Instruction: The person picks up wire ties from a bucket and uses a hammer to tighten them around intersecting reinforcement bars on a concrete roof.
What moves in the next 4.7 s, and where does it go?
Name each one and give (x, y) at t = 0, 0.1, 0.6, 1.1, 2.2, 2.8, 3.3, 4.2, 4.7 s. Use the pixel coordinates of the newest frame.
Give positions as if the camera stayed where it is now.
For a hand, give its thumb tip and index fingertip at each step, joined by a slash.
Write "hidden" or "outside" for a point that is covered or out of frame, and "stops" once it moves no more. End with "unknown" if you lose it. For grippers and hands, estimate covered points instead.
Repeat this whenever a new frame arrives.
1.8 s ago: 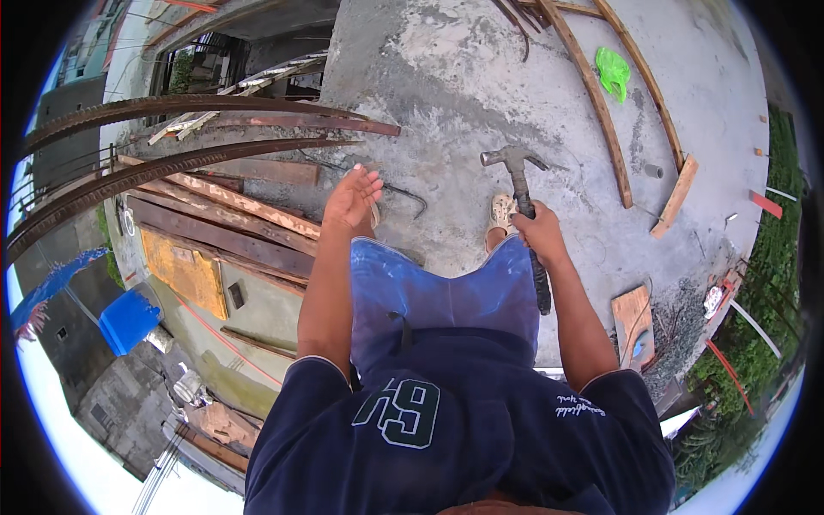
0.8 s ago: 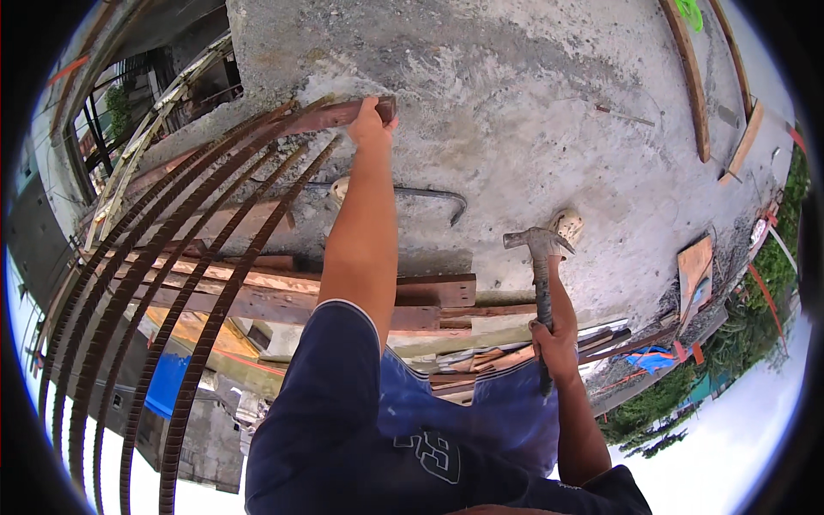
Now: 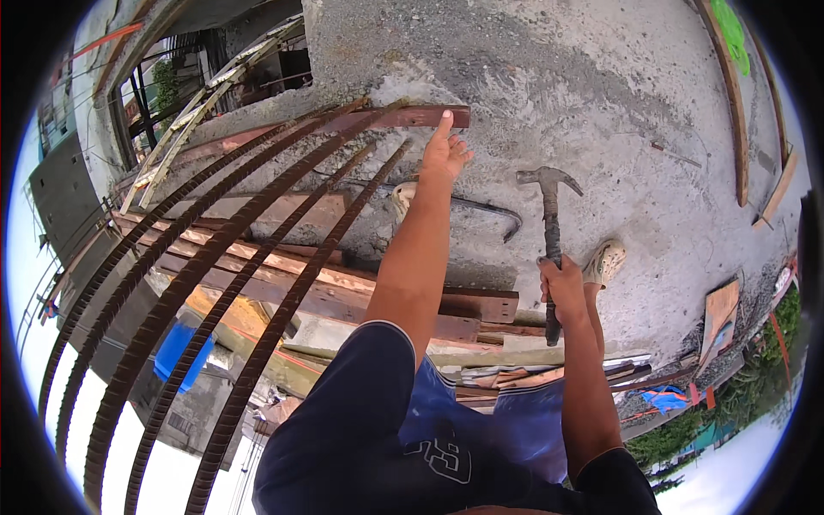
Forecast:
claw hammer with wrapped handle: (552, 234) (566, 248) (582, 248) (533, 200) (495, 149) (539, 141) (580, 136) (626, 242) (668, 357)
long reddish-brown wooden beam: (277, 131) (272, 135) (278, 142) (303, 151) (325, 137) (319, 139) (313, 138) (300, 131) (233, 149)
left hand: (448, 108)/(448, 130) (446, 98)/(449, 109) (446, 115)/(445, 117) (438, 123)/(438, 126) (451, 112)/(455, 122) (456, 116)/(458, 126) (452, 111)/(454, 124) (445, 107)/(447, 122) (338, 323)/(341, 322)
right hand: (542, 258)/(545, 268) (555, 277)/(558, 286) (572, 275)/(575, 281) (518, 235)/(520, 245) (467, 176)/(467, 181) (465, 188)/(468, 188) (558, 169)/(562, 177) (601, 287)/(604, 292) (660, 381)/(664, 385)

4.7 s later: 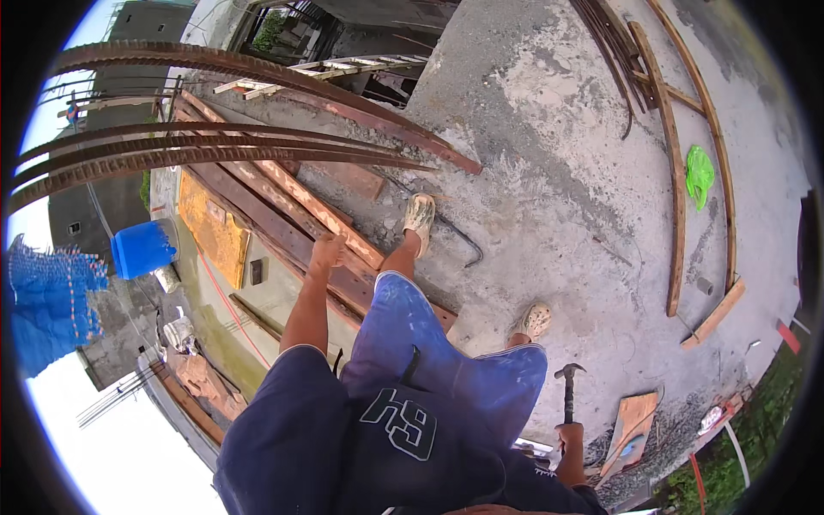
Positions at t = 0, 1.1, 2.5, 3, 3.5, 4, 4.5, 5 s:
claw hammer with wrapped handle: (569, 403) (675, 360) (711, 81) outside outside (649, 43) (660, 62) (660, 72)
left hand: (346, 232)/(344, 238) (403, 288)/(403, 298) (294, 213)/(306, 216) (195, 234)/(221, 220) (206, 200)/(230, 193) (211, 165)/(232, 161) (199, 166)/(224, 161) (199, 172)/(222, 163)
right hand: (558, 424)/(562, 428) (672, 390)/(680, 395) (739, 112)/(746, 109) (688, 2)/outside outside (678, 59)/(685, 53) (679, 84)/(690, 79) (679, 97)/(688, 92)

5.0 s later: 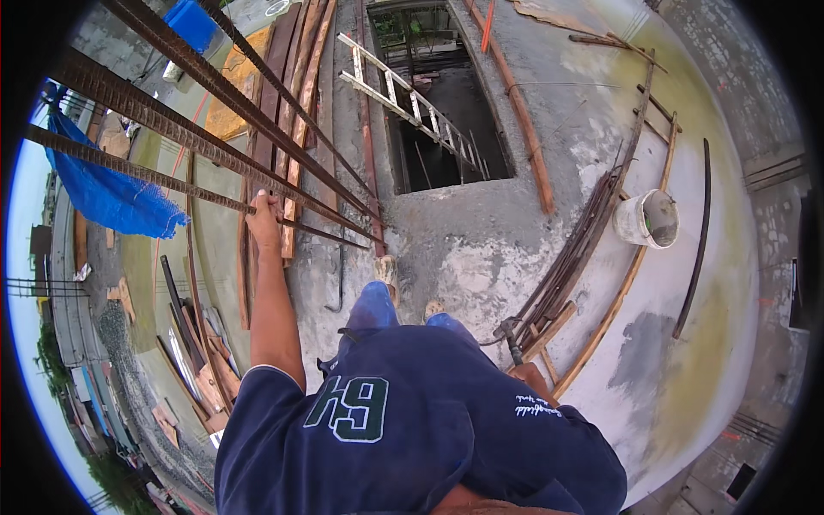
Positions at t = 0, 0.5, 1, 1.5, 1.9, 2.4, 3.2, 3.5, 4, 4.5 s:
claw hammer with wrapped handle: (515, 351) (531, 348) (590, 243) (590, 153) (522, 204) hidden hidden (604, 210) (590, 218) (567, 223)
short thin metal nail: hidden hidden hidden hidden hidden hidden (651, 222) (670, 224) (660, 234) hidden
left hand: (260, 188)/(272, 198) (322, 262)/(303, 251) (524, 212)/(516, 213) (601, 154)/(596, 153) (529, 216)/(526, 212) (602, 265)/(603, 260) (610, 249)/(611, 244) (613, 232)/(614, 227) (599, 236)/(596, 234) (574, 240)/(570, 238)
right hand: (508, 370)/(515, 374) (519, 374)/(523, 383) (596, 273)/(598, 280) (646, 220)/(642, 224) (677, 232)/(674, 234) (634, 219)/(632, 219) (651, 222)/(649, 222) (669, 224)/(668, 224) (662, 231)/(661, 234) (635, 233)/(634, 234)

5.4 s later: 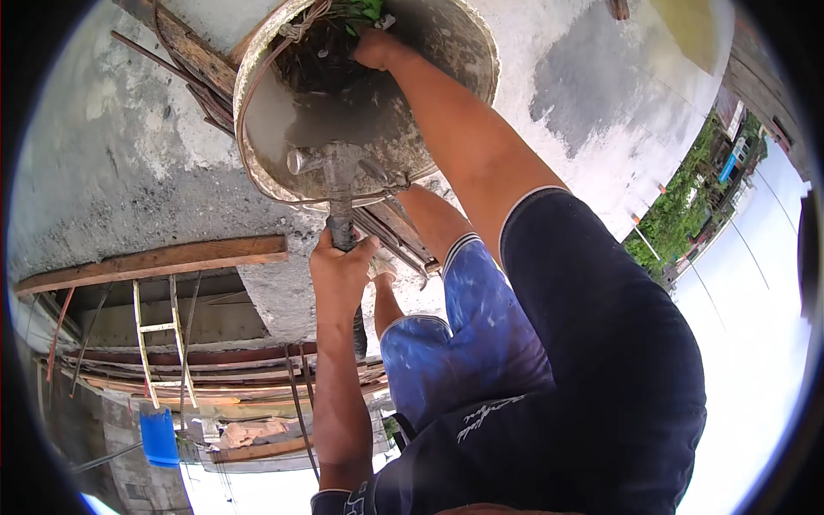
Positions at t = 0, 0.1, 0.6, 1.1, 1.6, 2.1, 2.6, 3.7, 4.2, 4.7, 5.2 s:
claw hammer with wrapped handle: (341, 225) (339, 216) (337, 210) (333, 213) (331, 212) (327, 214) (336, 208) (338, 203) (340, 205) (339, 203) (338, 212)
left hand: (374, 234)/(359, 234) (369, 226)/(355, 227) (364, 225)/(351, 222) (361, 224)/(348, 220) (361, 222)/(348, 218) (361, 220)/(349, 216) (365, 216)/(355, 214) (365, 210)/(355, 214) (367, 213)/(357, 214) (366, 213)/(358, 214) (366, 220)/(359, 221)
right hand: (357, 48)/(357, 31) (358, 66)/(355, 51) (361, 32)/(359, 28) (360, 62)/(362, 55) (343, 37)/(348, 38) (336, 52)/(337, 53) (332, 53)/(336, 54) (352, 82)/(340, 76) (325, 29)/(308, 7) (368, 66)/(365, 63) (350, 60)/(350, 59)

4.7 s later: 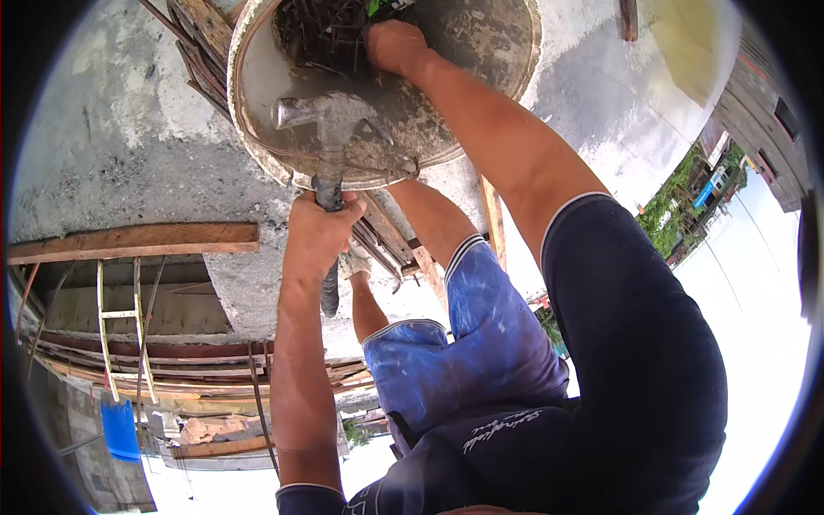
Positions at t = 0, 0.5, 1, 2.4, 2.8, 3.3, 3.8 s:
right hand: (375, 43)/(372, 41) (356, 35)/(355, 35) (406, 59)/(397, 61) unknown

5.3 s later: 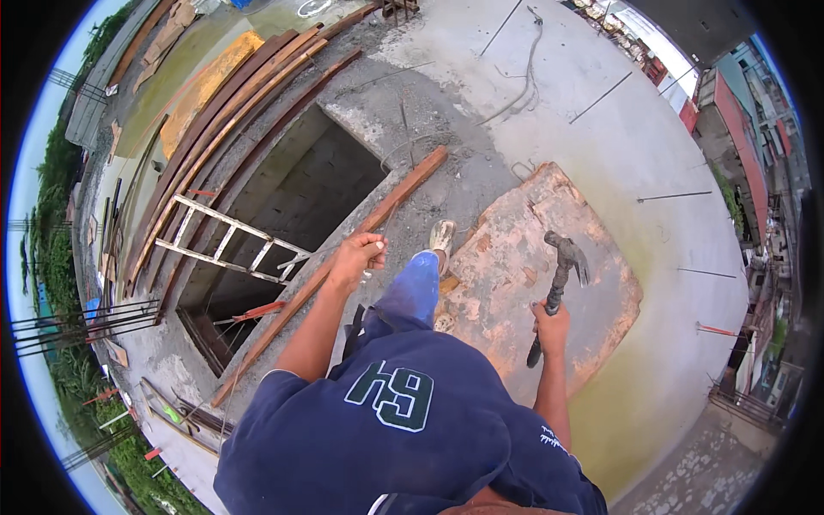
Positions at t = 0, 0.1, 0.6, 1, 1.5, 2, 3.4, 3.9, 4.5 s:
claw hammer with wrapped handle: (558, 288) (574, 258) (601, 183) (587, 93) (529, 30) (476, 3) (414, 50) (414, 53) (436, 22)
long bent metal nail: (388, 224) (411, 176) (464, 74) (454, 60) hidden hidden (395, 61) (395, 62) (374, 69)
left hand: (382, 241)/(385, 240) (404, 191)/(408, 191) (455, 72)/(458, 74) (444, 57)/(443, 59) (414, 42)/(413, 44) (377, 32)/(377, 34) (392, 65)/(392, 65) (393, 65)/(393, 66) (376, 72)/(375, 73)
right hand: (533, 304)/(540, 306) (555, 265)/(561, 269) (589, 191)/(595, 196) (586, 103)/(592, 105) (527, 37)/(533, 37) (474, 7)/(480, 7) (417, 48)/(424, 52) (412, 52)/(420, 54) (436, 20)/(445, 22)

